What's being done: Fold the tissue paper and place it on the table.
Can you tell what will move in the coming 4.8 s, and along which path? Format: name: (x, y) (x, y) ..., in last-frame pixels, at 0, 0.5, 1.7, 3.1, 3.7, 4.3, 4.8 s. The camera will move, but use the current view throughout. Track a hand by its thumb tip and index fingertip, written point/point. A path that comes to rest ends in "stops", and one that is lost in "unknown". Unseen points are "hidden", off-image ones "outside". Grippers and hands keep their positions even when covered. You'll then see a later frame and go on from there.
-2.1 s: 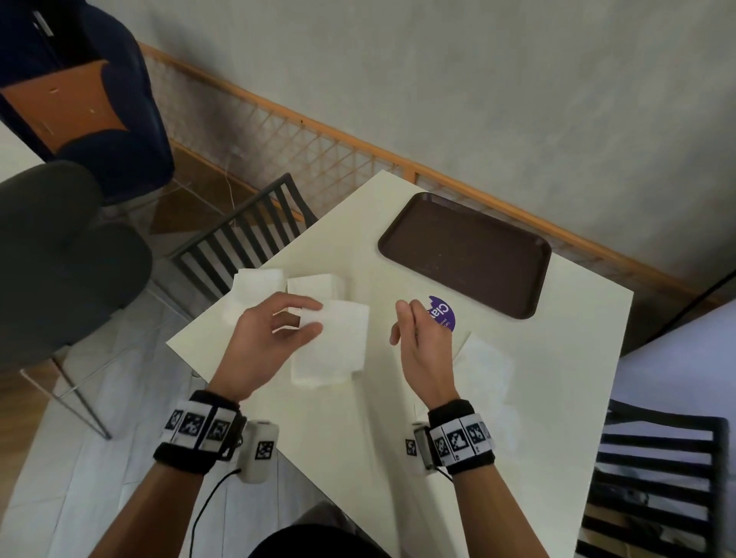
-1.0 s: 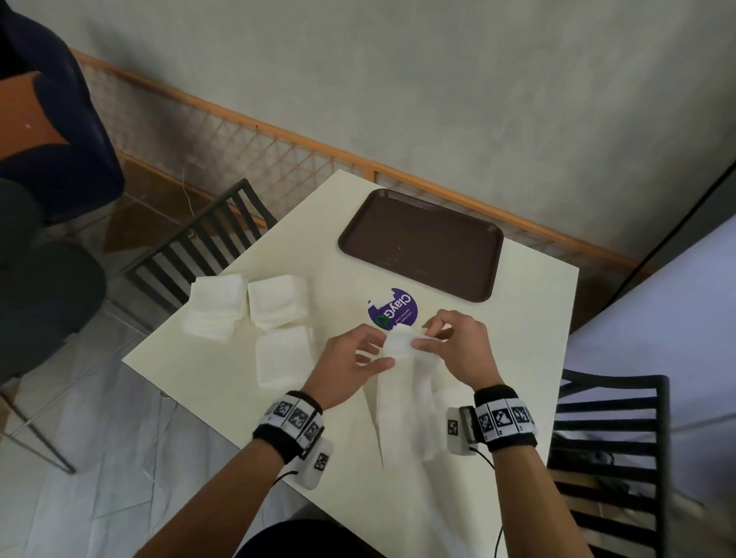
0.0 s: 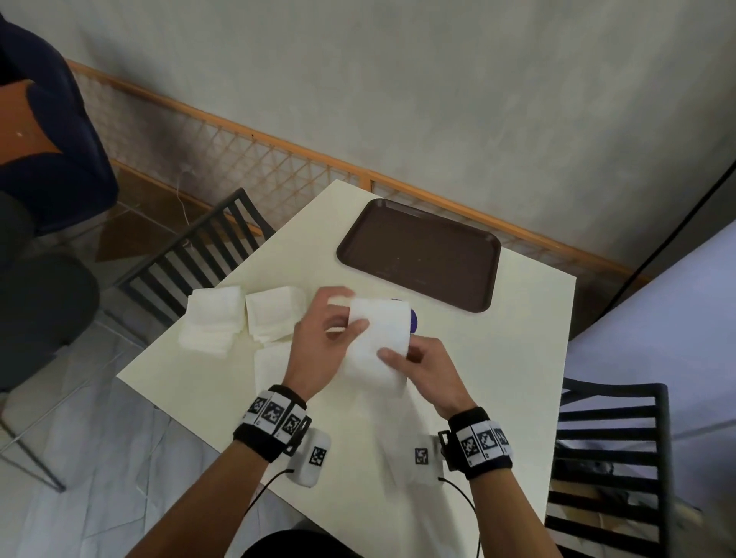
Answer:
white tissue sheet: (377, 343) (362, 332) (288, 328) hidden hidden hidden hidden
white tissue sheet: hidden hidden hidden (379, 328) (353, 364) (316, 363) (287, 369)
left hand: (368, 324)/(354, 299) (320, 309)/(335, 308) (282, 314)/(263, 318) (348, 315)/(352, 316) (312, 326)/(330, 340) (307, 327)/(289, 343) (276, 386)/(271, 368)
right hand: (382, 350)/(382, 353) (379, 321)/(372, 307) (369, 293)/(369, 318) (388, 327)/(385, 315) (398, 340)/(379, 344) (368, 310)/(379, 339) (414, 347)/(434, 348)

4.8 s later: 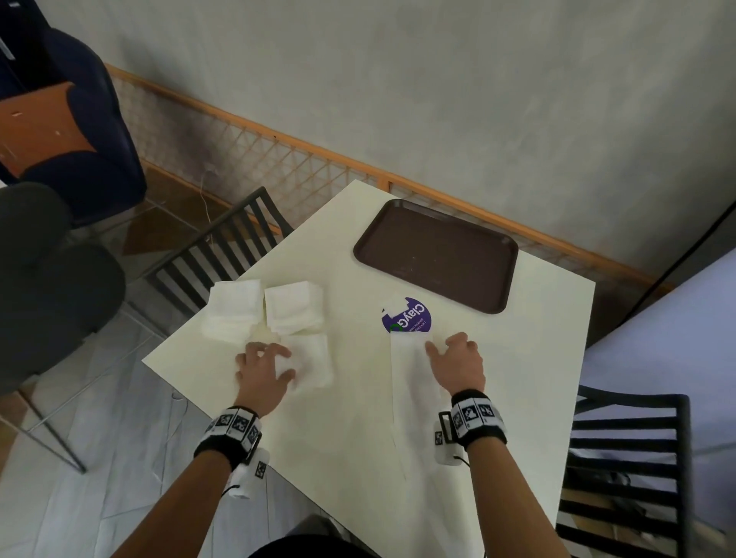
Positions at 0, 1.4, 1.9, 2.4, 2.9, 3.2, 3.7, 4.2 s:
white tissue sheet: (304, 360) (289, 364) hidden hidden hidden hidden hidden hidden
white tissue sheet: (415, 389) (385, 351) (391, 345) (393, 342) (377, 355) (346, 345) (303, 360) (282, 363)
white tissue sheet: hidden (409, 432) (409, 432) (409, 432) (409, 432) (412, 424) (416, 416) (400, 401)
left hand: (291, 377)/(288, 359) (376, 358)/(358, 364) (373, 332)/(369, 326) (350, 313)/(365, 322) (346, 328)/(360, 337) (335, 326)/(326, 339) (288, 371)/(282, 357) (359, 356)/(347, 342)
right hand: (428, 344)/(447, 347) (402, 332)/(413, 314) (398, 334)/(394, 323) (412, 338)/(410, 335) (418, 316)/(404, 320) (370, 313)/(375, 336) (410, 392)/(416, 381) (403, 390)/(417, 386)

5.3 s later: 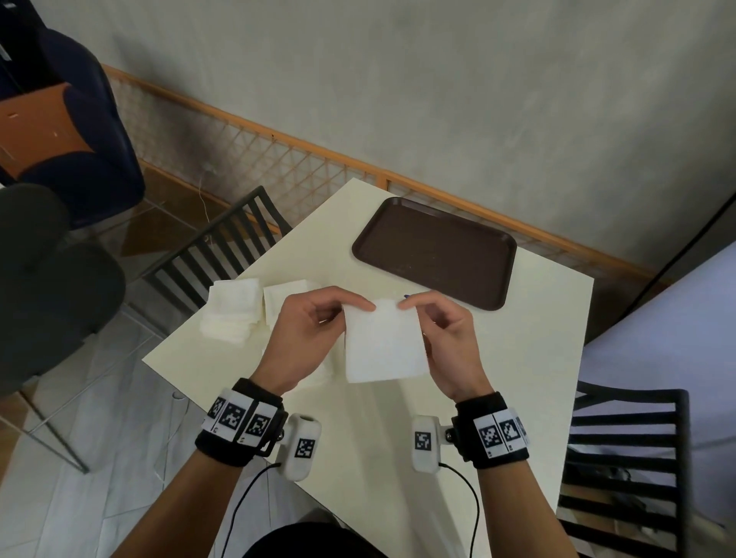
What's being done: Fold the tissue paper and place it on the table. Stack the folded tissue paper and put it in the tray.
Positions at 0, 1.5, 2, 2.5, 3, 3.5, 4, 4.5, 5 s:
white tissue sheet: (385, 342) (290, 353) hidden hidden hidden hidden hidden hidden hidden
stack of folded white tissues: hidden (285, 346) (288, 325) (284, 327) (277, 328) (283, 333) (282, 318) (318, 288) (436, 227)
left hand: (349, 314)/(365, 310) (278, 355)/(265, 339) (281, 349)/(272, 332) (286, 350)/(285, 332) (295, 347)/(291, 318) (288, 363)/(293, 319) (283, 317)/(278, 284) (334, 324)/(334, 289) (350, 284)/(352, 263)
right hand: (410, 311)/(403, 311) (307, 340)/(318, 331) (306, 349)/(304, 339) (298, 347)/(330, 307) (311, 347)/(315, 319) (306, 362)/(317, 310) (312, 327)/(326, 310) (342, 315)/(362, 289) (445, 248)/(447, 241)

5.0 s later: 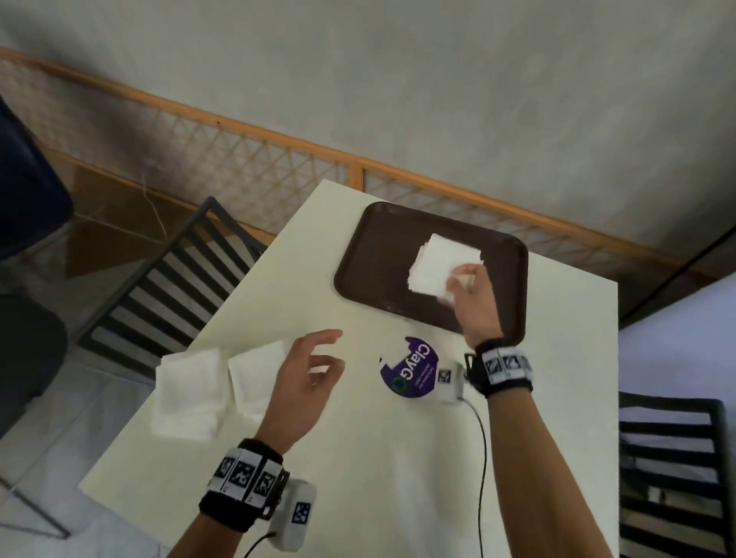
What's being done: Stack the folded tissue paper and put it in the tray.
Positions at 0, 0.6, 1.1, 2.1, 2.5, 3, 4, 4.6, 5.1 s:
stack of folded white tissues: (443, 268) (437, 256) (426, 268) stops
stack of folded white tissues: (259, 376) (259, 376) (261, 357) (290, 362) (291, 362) (287, 352) (444, 243) (436, 254) (422, 256)
left hand: (340, 362)/(339, 335) (274, 354)/(278, 338) (252, 397)/(260, 384) (273, 379)/(280, 345) (299, 373)/(289, 337) (276, 337)/(262, 302) (302, 318)/(313, 309) (250, 329)/(257, 318) (200, 338)/(208, 327)
right hand: (452, 282)/(454, 274) (444, 282)/(451, 271) (270, 370)/(293, 361) (293, 378)/(310, 328) (310, 378)/(321, 337) (321, 355)/(330, 322) (467, 256)/(463, 241) (448, 265)/(453, 251) (431, 291)/(416, 238)

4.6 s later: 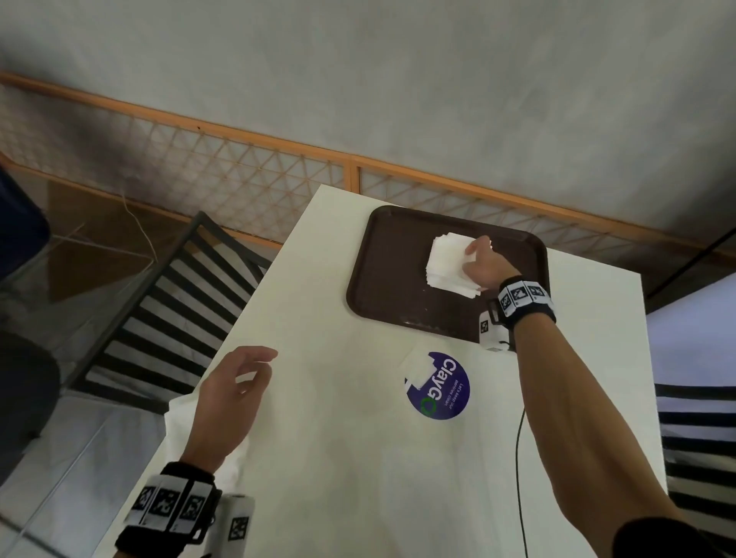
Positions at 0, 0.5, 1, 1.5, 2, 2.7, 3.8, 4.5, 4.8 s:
stack of folded white tissues: (190, 435) (190, 435) (200, 435) (218, 426) (248, 417) (243, 408) (271, 384) (460, 245) (465, 249)
left hand: (265, 369)/(273, 358) (211, 387)/(221, 375) (189, 434)/(162, 437) (217, 442)/(194, 404) (256, 432)/(224, 385) (245, 419)/(224, 371) (287, 400)/(280, 351) (446, 251)/(438, 214) (442, 249)/(449, 219)
right hand: (467, 272)/(470, 256) (453, 303)/(431, 246) (219, 414)/(251, 418) (254, 437)/(258, 396) (248, 432)/(274, 371) (273, 418)/(262, 372) (307, 372)/(296, 336) (484, 262)/(486, 234) (481, 258)/(490, 225)

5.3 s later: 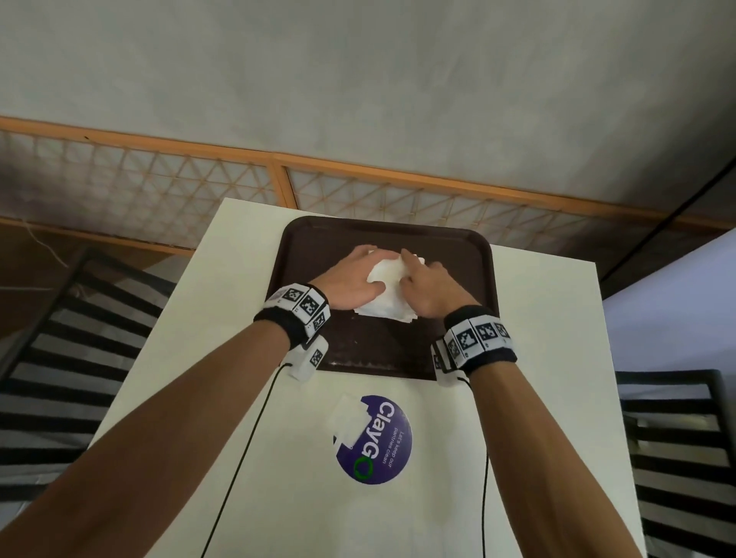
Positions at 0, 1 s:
left hand: (379, 286)/(397, 254) (372, 291)/(379, 259)
right hand: (405, 279)/(406, 252) (393, 294)/(396, 261)

